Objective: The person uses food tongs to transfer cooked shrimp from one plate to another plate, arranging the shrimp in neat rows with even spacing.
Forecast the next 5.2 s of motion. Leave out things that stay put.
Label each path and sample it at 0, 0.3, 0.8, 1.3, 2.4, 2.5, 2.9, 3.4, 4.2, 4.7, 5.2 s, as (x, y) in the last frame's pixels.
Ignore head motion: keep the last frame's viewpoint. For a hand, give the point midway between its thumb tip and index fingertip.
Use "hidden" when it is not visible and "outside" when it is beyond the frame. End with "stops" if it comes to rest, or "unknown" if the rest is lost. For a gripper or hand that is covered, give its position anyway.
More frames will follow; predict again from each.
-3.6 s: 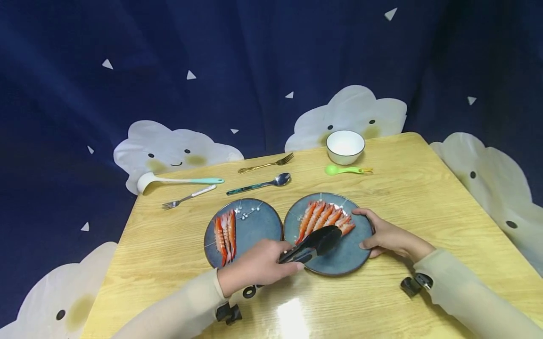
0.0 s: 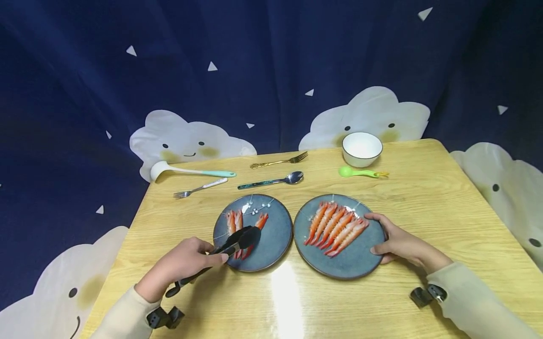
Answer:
black food tongs: (222, 251) (221, 251) (229, 249) (269, 235) (318, 247) (317, 246) (317, 243) (312, 239) (223, 236) (217, 250) (227, 246)
cooked shrimp: (254, 234) (255, 233) (264, 228) (307, 219) (359, 242) (358, 242) (354, 238) stops
cooked shrimp: (239, 225) (239, 225) (239, 225) (239, 225) (239, 225) (239, 225) (239, 225) (239, 225) (239, 225) (239, 225) (257, 233)
left hand: (224, 259) (224, 259) (232, 256) (271, 242) (319, 252) (317, 253) (313, 254) (315, 244) (231, 244) (221, 261) (232, 259)

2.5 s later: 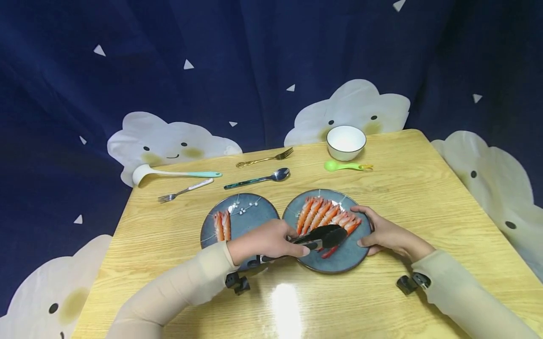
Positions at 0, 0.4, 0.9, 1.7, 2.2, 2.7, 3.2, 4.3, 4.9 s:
black food tongs: (304, 243) (303, 241) (298, 236) (209, 239) (203, 254) (213, 249) (205, 256) (221, 250) (284, 245)
cooked shrimp: (227, 227) (227, 227) (227, 227) (227, 227) (227, 227) (238, 236) (238, 236) (257, 223) (318, 227)
left hand: (304, 250) (300, 251) (302, 241) (217, 246) (207, 265) (219, 262) (208, 265) (227, 256) (289, 252)

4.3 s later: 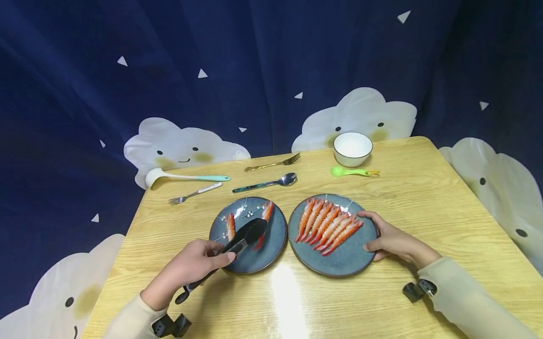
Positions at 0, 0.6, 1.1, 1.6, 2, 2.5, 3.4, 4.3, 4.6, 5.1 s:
black food tongs: (229, 250) (291, 245) (312, 248) (308, 247) (309, 246) (286, 239) (206, 248) (203, 258) (205, 257) (233, 245)
cooked shrimp: (265, 223) (324, 229) (350, 239) stops
cooked shrimp: (231, 229) (231, 229) (231, 229) (231, 229) (231, 229) (231, 229) (231, 229) (235, 234) (238, 230) (265, 221)
left hand: (235, 255) (295, 253) (313, 252) (310, 250) (312, 249) (290, 243) (209, 259) (208, 264) (213, 262) (240, 254)

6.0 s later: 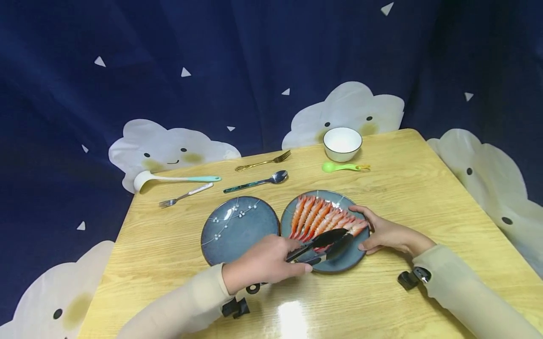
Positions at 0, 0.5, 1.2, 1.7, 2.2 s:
black food tongs: (305, 254) (305, 254) (304, 253) (259, 228) (176, 238)
left hand: (309, 258) (308, 256) (308, 254) (257, 227) (172, 231)

